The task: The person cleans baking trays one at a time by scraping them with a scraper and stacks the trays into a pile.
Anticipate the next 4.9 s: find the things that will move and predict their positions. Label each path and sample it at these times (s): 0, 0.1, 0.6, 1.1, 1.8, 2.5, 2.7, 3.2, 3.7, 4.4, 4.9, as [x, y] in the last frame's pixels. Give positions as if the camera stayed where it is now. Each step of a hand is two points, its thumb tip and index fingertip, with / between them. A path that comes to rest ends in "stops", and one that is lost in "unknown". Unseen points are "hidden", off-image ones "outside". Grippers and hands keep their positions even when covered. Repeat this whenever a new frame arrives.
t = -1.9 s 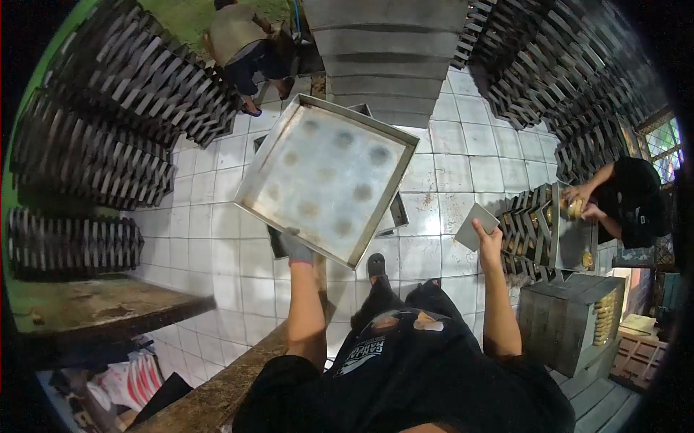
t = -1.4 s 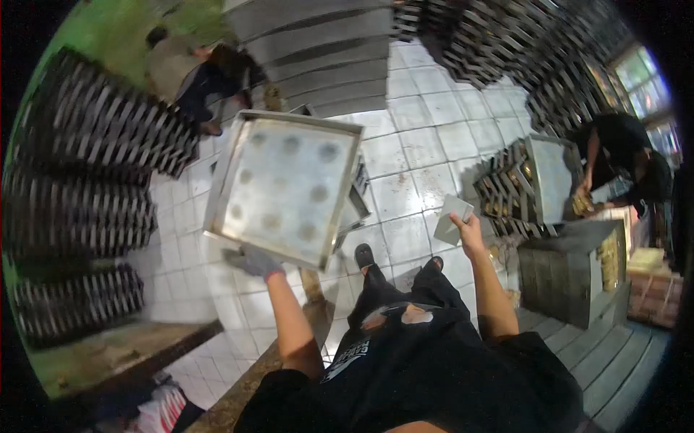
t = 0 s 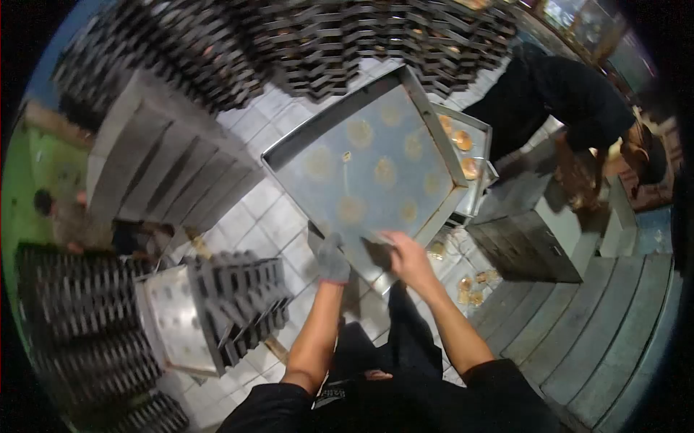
flat white scraper: [376, 238] [300, 277] [147, 332] [128, 349] [131, 314] [158, 384] [218, 346] [238, 374] [224, 379] [173, 328] [177, 215]
square metal tray with pale spots: [369, 168] [308, 195] [130, 359] [125, 392] [178, 352] [172, 370] [169, 368] [148, 383] [140, 370] [140, 364] [129, 343]
left hand: [336, 234]/[339, 242] [296, 273]/[303, 279] [186, 398]/[186, 398] [191, 432]/[167, 415] [244, 413]/[218, 407] [216, 406]/[194, 394] [212, 408]/[195, 398] [198, 417]/[175, 405] [209, 430]/[214, 432] [213, 431]/[220, 429] [188, 393]/[168, 397]
right hand: [394, 251]/[386, 233] [326, 292]/[305, 274] [161, 337]/[148, 333] [142, 348]/[127, 347] [154, 324]/[139, 320] [175, 377]/[162, 377] [235, 343]/[219, 343] [249, 369]/[234, 368] [227, 380]/[214, 385] [199, 326]/[173, 329] [164, 222]/[150, 209]

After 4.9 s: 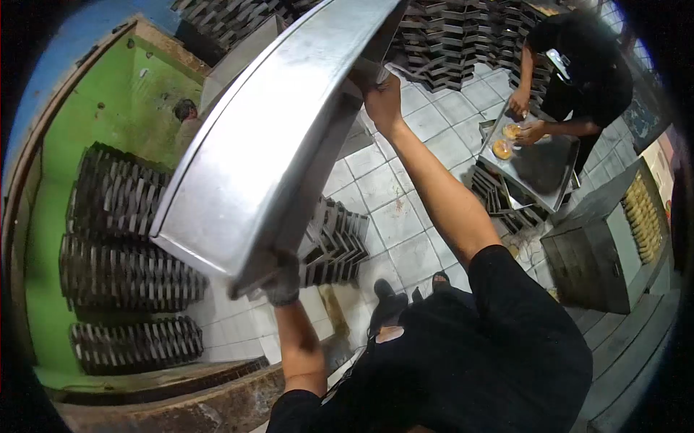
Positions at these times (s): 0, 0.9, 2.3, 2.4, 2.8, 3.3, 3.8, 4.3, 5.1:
flat white scraper: [371, 76] [257, 210] [345, 202] [392, 217] [541, 293] [521, 268] [404, 249] [421, 237] [411, 249]
square metal tray with pale spots: [276, 146] [227, 236] [253, 229] stops
square metal tray with pale spots: [531, 160] [531, 160] [531, 160] [531, 160] [529, 148] [462, 185] [406, 235] [404, 246] [402, 244]
left hand: [281, 245]/[259, 238] [198, 256]/[200, 251] [269, 207]/[269, 198] [353, 194]/[354, 183] [525, 171]/[528, 177] [432, 216]/[437, 215] [404, 251]/[397, 246] [398, 267]/[391, 266] [398, 268]/[392, 268]
right hand: [358, 78]/[350, 65] [243, 203]/[257, 192] [343, 192]/[349, 187] [395, 205]/[403, 203] [545, 287]/[549, 288] [520, 269]/[516, 266] [408, 251]/[406, 247] [424, 241]/[424, 236] [413, 253]/[412, 252]

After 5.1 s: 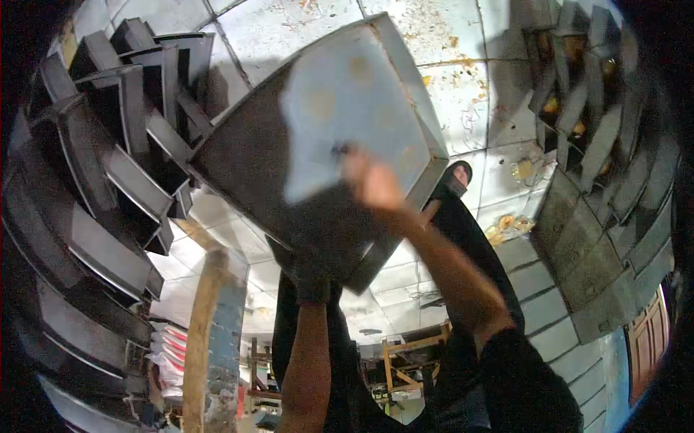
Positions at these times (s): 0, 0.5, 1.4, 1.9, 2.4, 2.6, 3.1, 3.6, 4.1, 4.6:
flat white scraper: [349, 155] [397, 169] hidden hidden hidden hidden hidden hidden hidden [568, 407]
square metal tray with pale spots: [323, 152] [354, 162] hidden hidden hidden hidden hidden hidden hidden hidden
right hand: [355, 174]/[352, 162] [394, 183]/[403, 179] unknown

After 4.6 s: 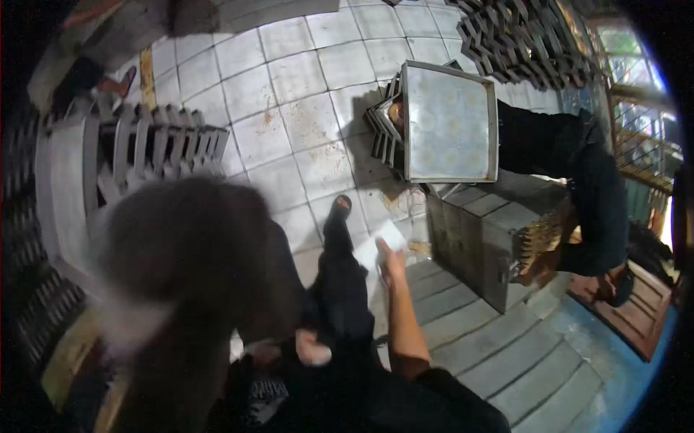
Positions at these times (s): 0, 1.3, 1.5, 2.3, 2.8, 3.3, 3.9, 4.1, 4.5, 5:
flat white scraper: [378, 246] [252, 198] [247, 202] [271, 155] [288, 194] [260, 203] [224, 234] [197, 241] [104, 225] hidden
square metal tray with pale spots: [450, 122] [260, 177] [258, 183] [250, 184] [255, 187] [253, 178] [173, 210] [144, 212] [79, 157] [33, 225]
left hand: [288, 218]/[276, 203] [255, 206]/[250, 197] [251, 207]/[245, 199] [243, 202]/[229, 198] [243, 210]/[233, 210] [246, 201]/[242, 201] [194, 313]/[179, 296] [202, 346]/[181, 327] outside/[114, 427] [58, 358]/[52, 346]
right hand: [381, 241]/[385, 237] [257, 200]/[255, 194] [253, 205]/[250, 200] [271, 159]/[270, 151] [288, 200]/[288, 196] [259, 208]/[261, 207] [230, 248]/[229, 235] [204, 255]/[199, 235] [119, 250]/[98, 225] unknown

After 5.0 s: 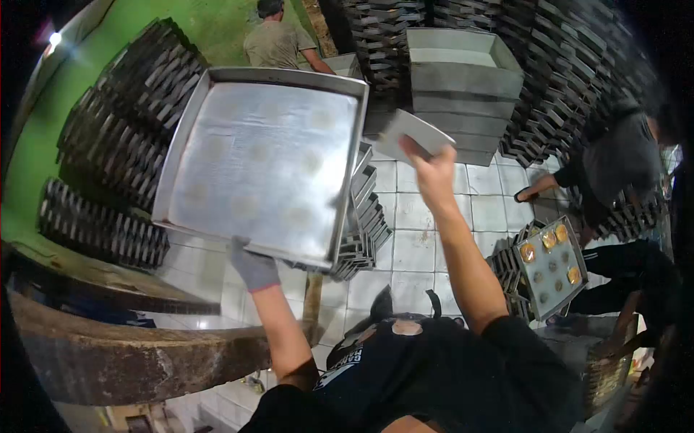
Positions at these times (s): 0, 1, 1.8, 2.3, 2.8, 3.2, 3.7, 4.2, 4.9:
flat white scraper: [414, 139] [359, 214] [457, 265] [510, 362] [524, 310] [432, 270] [470, 195] [526, 179] [538, 147]
square metal tray with pale spots: [266, 162] [298, 185] [267, 193] stops
square metal tray with dark brown spots: [551, 267] [551, 267] [551, 267] [550, 266] [519, 259] [452, 231] [421, 176] [434, 202] [433, 215]
left hand: [244, 237]/[247, 226] [273, 231]/[278, 224] [381, 239]/[363, 226] [536, 282]/[534, 285] [495, 271]/[497, 274] [421, 265]/[421, 259] [386, 284]/[384, 283] [381, 336]/[380, 340] [386, 348]/[383, 348]
right hand: [403, 145]/[403, 131] [352, 216]/[354, 210] [453, 264]/[451, 265] [511, 358]/[511, 360] [524, 308]/[523, 308] [440, 283]/[437, 267] [473, 222]/[472, 205] [531, 198]/[530, 183] [541, 171]/[541, 149]

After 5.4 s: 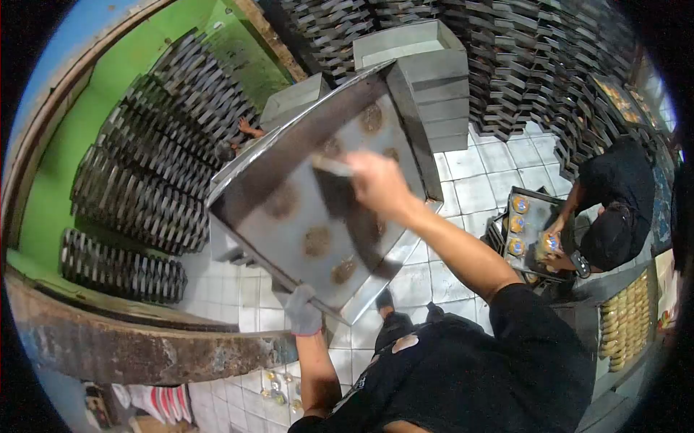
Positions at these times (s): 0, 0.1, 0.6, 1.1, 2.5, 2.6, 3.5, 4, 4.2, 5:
flat white scraper: [333, 166] [322, 158] [367, 260] [339, 274] [381, 73] [308, 77] [326, 185] [319, 191] [322, 199] [477, 312]
square metal tray with dark brown spots: [329, 193] [328, 193] [293, 192] [299, 186] [263, 130] [213, 140] [229, 193] [230, 194] [235, 193] [326, 153]
left hand: [305, 290]/[308, 291] [306, 284]/[300, 277] [287, 272]/[284, 264] [293, 278]/[276, 262] [242, 216]/[229, 214] [205, 222]/[200, 222] [210, 231]/[214, 234] [213, 233]/[208, 232] [216, 231]/[212, 229] [479, 238]/[477, 228]
right hand: [357, 181]/[342, 168] [350, 169]/[337, 158] [377, 262]/[364, 257] [364, 272]/[341, 262] [374, 83]/[372, 75] [299, 83]/[298, 75] [319, 186]/[326, 184] [313, 189]/[321, 185] [315, 198]/[323, 196] [479, 309]/[481, 306]

